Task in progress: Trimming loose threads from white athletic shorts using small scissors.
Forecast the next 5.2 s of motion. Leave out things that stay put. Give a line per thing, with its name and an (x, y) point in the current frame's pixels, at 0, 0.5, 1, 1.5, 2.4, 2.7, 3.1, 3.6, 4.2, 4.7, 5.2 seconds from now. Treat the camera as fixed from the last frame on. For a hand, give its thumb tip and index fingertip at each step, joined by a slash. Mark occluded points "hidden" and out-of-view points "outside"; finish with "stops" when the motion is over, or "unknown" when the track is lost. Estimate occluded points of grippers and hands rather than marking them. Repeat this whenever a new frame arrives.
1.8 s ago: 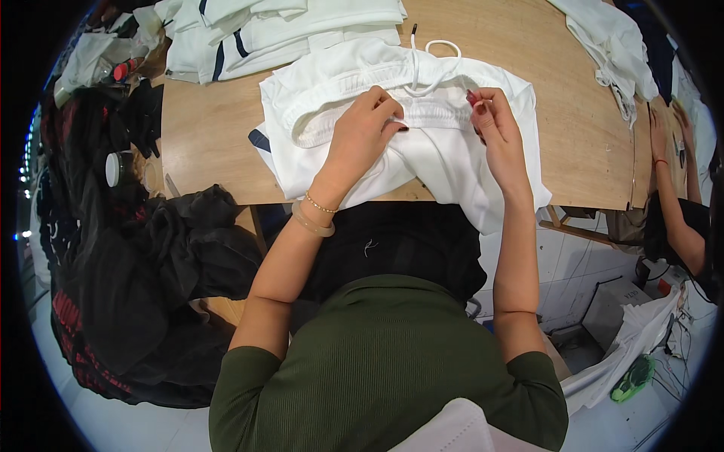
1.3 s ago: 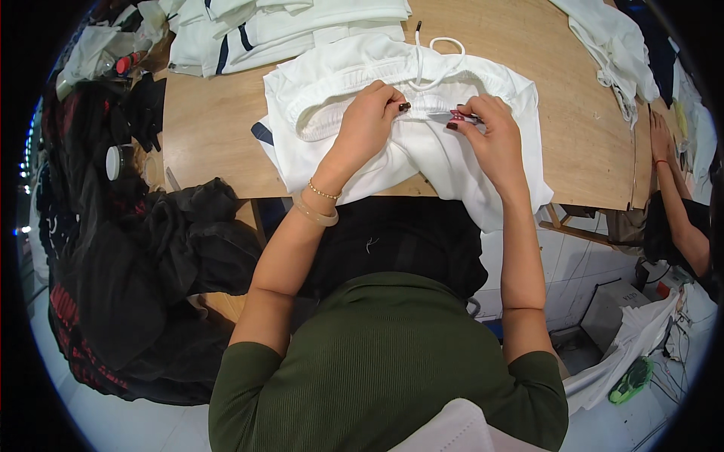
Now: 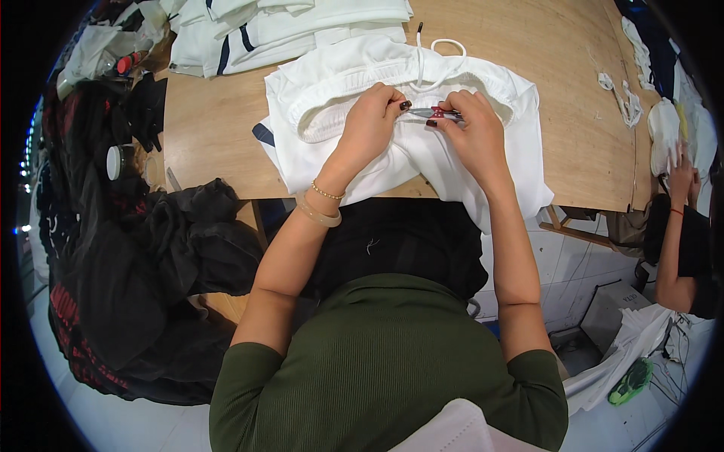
small red-handled thread snips: (436, 113) (455, 112) (438, 121) (433, 120) (424, 119) (452, 91) (449, 80) stops
left hand: (397, 103)/(396, 103) (411, 127)/(417, 111) (398, 107)/(397, 109) (393, 111)/(392, 107) (391, 122)/(392, 114) (404, 101)/(404, 95) (367, 104)/(369, 98) (367, 85)/(355, 81) (396, 93)/(387, 85) (392, 95)/(388, 87) (397, 100)/(393, 90)
right hand: (439, 121)/(448, 112) (454, 122)/(466, 115) (440, 129)/(450, 123) unknown

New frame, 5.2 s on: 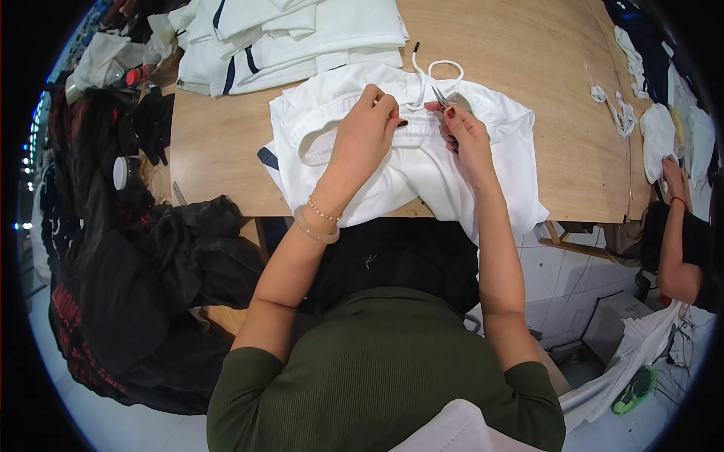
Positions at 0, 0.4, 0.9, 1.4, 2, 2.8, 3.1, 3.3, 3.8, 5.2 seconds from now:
small red-handled thread snips: (443, 104) (446, 103) (444, 102) (459, 107) (455, 122) (469, 112) (468, 113) (473, 117) (441, 122) (444, 120)
left hand: (395, 122)/(392, 113) (349, 163)/(339, 157) (399, 120)/(396, 116) (393, 117)/(393, 110) (386, 117)/(387, 113) (377, 193)/(380, 188) (402, 117)/(403, 111) (409, 121)/(409, 114) (399, 104)/(401, 101) (405, 118)/(399, 114)
right hand: (447, 107)/(428, 108) (448, 107)/(429, 108) (448, 107)/(429, 109) (453, 116)/(454, 107) (446, 133)/(454, 122) (455, 120)/(460, 116) (456, 121)/(460, 120) (461, 123)/(465, 122) (442, 129)/(452, 124) (442, 127)/(455, 125)

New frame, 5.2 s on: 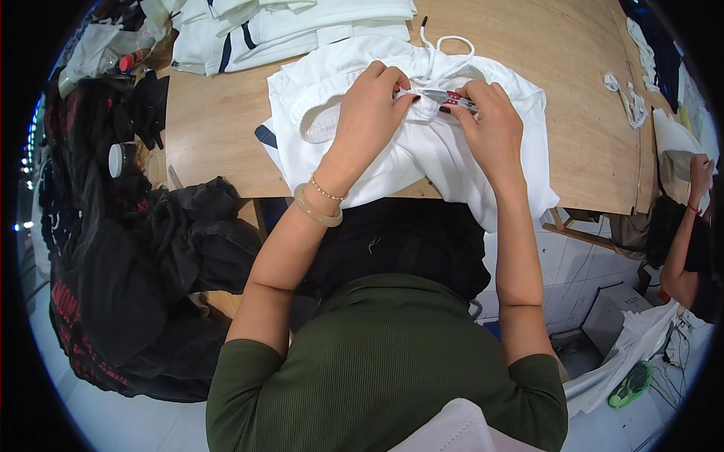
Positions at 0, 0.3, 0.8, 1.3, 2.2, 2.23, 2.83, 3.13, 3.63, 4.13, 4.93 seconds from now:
small red-handled thread snips: (451, 98) (450, 99) (441, 99) (473, 91) (447, 93) (446, 93) (444, 90) (438, 87) (440, 86) (441, 86) (440, 80)
left hand: (411, 95)/(404, 91) (403, 86)/(402, 82) (399, 81)/(398, 80) (321, 61)/(317, 45) (407, 77)/(402, 77) (407, 77)/(402, 76) (404, 67)/(401, 67) (405, 69)/(402, 66) (404, 69)/(399, 67) (402, 66)/(399, 65) (393, 57)/(395, 56)
right hand: (450, 105)/(463, 104) (450, 106)/(463, 105) (439, 106)/(453, 104) (466, 98)/(474, 98) (450, 100)/(455, 93) (448, 100)/(453, 92) (442, 98)/(448, 90) (437, 94)/(443, 88) unknown

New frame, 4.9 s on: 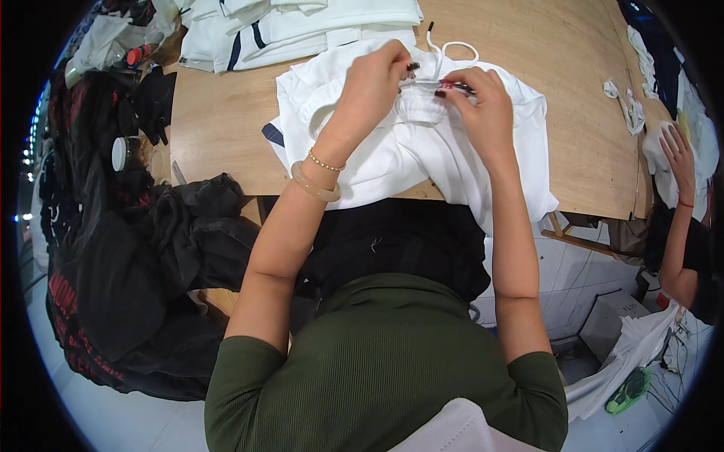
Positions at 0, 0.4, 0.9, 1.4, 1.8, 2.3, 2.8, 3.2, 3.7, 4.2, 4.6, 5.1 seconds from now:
small red-handled thread snips: (446, 85) (500, 80) (496, 76) (466, 100) (443, 99) (443, 98) (448, 91) (443, 101) (485, 124) (483, 135) stops
left hand: (401, 60)/(403, 60) (417, 82)/(418, 76) (360, 84)/(362, 80) (407, 85)/(404, 83) (406, 83)/(402, 85) (403, 81)/(401, 83) (390, 77)/(393, 83) (393, 125)/(408, 126) (416, 105)/(424, 102) (421, 105)/(425, 100) stops
right hand: (449, 92)/(451, 83) (494, 83)/(498, 77) (493, 84)/(494, 77) (464, 104)/(473, 100) (444, 106)/(454, 102) (441, 105)/(453, 101) (442, 99)/(453, 92) (433, 109)/(432, 104) (483, 132)/(488, 135) (479, 141)/(488, 143) stops

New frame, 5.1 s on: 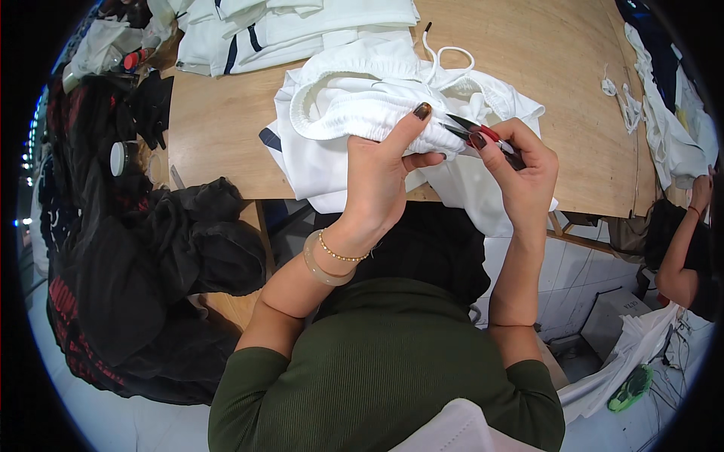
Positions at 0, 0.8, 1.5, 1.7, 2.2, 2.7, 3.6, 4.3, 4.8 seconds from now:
small red-handled thread snips: (483, 136) (483, 136) (490, 121) (452, 143) (494, 141) (484, 141) (478, 138) (469, 88) (440, 96)
left hand: (421, 111)/(425, 103) (417, 108)/(420, 100) (424, 111)/(426, 107) (426, 110)/(428, 108) (418, 102)/(424, 99) (422, 105)/(426, 98) (425, 105)/(428, 99) (417, 116)/(416, 131) (426, 102)/(432, 89)
right hand: (475, 141)/(483, 143) (477, 142)/(483, 143) (472, 125)/(474, 105) (460, 133)/(452, 118) (495, 143)/(498, 150) (478, 144)/(486, 152) (472, 143)/(476, 143) (450, 95)/(451, 96) (438, 95)/(440, 93)

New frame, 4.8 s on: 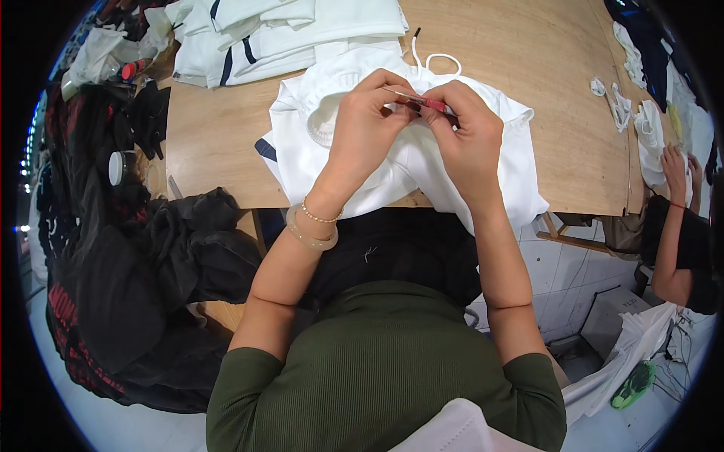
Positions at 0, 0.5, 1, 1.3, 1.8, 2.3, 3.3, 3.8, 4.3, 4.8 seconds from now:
small red-handled thread snips: (428, 104) (470, 117) (452, 118) (471, 113) (454, 122) (521, 100) (515, 139) (516, 141) (478, 144) (520, 141)
left hand: (415, 111)/(421, 98) (410, 101)/(413, 100) (414, 100)/(417, 99) (388, 94)/(396, 103) (404, 123)/(417, 121) (402, 124)/(415, 129) (410, 126)/(421, 122) stops
right hand: (426, 103)/(428, 102) (465, 128)/(476, 110) (443, 131)/(460, 114) (463, 124)/(476, 109) (445, 127)/(442, 104) (506, 103)/(496, 109) (469, 138)/(473, 127) (470, 133)/(474, 123) (466, 154)/(481, 133) (484, 131)/(497, 113)

